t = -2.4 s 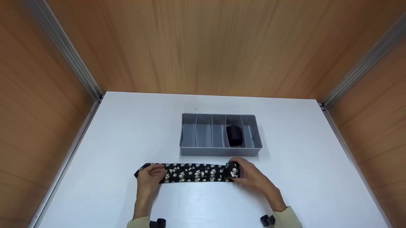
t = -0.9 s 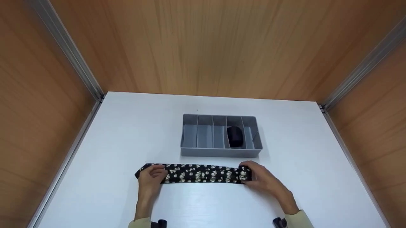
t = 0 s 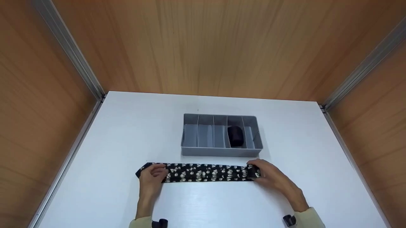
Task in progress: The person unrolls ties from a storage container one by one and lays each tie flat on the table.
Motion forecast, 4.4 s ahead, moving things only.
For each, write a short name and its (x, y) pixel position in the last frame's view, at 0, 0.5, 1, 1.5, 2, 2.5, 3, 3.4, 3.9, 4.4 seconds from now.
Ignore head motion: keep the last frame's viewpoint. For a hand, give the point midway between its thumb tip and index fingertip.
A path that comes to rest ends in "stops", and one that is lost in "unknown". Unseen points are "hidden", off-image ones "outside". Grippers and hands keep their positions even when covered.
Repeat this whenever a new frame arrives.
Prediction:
black floral patterned tie: (202, 173) (202, 173) (204, 173) (207, 172) (208, 173) (210, 173) (212, 173) (214, 173) stops
right hand: (248, 172) (251, 171) (256, 172) (261, 171) (266, 172) (270, 171) (275, 172) (279, 172) (281, 173) (285, 174)

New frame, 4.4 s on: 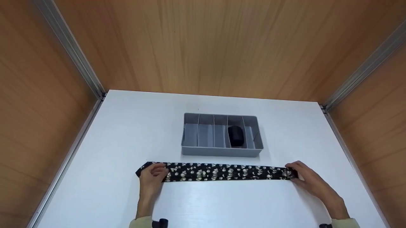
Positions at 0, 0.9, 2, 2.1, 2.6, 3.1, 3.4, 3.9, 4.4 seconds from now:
black floral patterned tie: (217, 172) (221, 172) (224, 172) (225, 172) (226, 172) (228, 172) (229, 172) stops
right hand: (285, 173) (294, 174) (304, 176) (304, 176) (306, 176) (311, 176) (312, 176) (316, 177) (317, 177)

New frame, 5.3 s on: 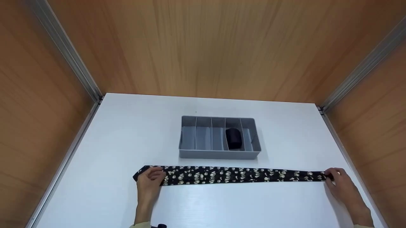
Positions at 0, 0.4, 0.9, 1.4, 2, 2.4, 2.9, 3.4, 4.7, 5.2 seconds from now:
right hand: (323, 177) (329, 177) (335, 177) (333, 175) (333, 176) (330, 171) (324, 166) (318, 160) (300, 145) (291, 139)

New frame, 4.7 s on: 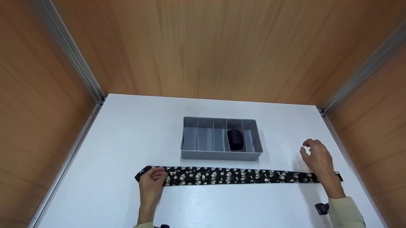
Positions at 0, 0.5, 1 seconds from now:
right hand: (300, 147) (292, 141) (281, 137)

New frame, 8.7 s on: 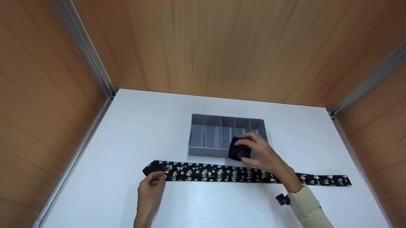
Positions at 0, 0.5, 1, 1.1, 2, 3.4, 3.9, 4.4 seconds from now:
dark purple tie: (239, 149) (230, 155) (219, 162) (217, 163) (192, 176) (159, 197) (153, 198) (149, 196)
left hand: (161, 174) (159, 176) (155, 179) (154, 179) (143, 185) (138, 190) stops
right hand: (236, 152) (227, 158) (214, 165) (212, 166) (187, 179) (151, 199) (145, 199) (140, 194)

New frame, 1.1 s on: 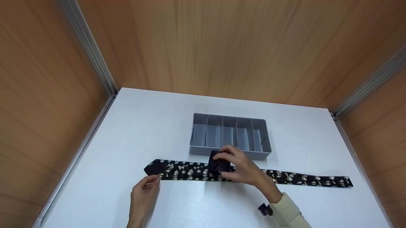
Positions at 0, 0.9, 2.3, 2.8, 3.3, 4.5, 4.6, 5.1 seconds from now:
dark purple tie: (219, 163) (193, 175) (160, 196) (154, 196) (150, 194) stops
left hand: (155, 178) (145, 183) (139, 189) (143, 189) (141, 187) (138, 188) (138, 187) (140, 190)
right hand: (214, 166) (188, 178) (152, 197) (146, 197) (142, 192) (142, 193) (142, 193) (147, 192)

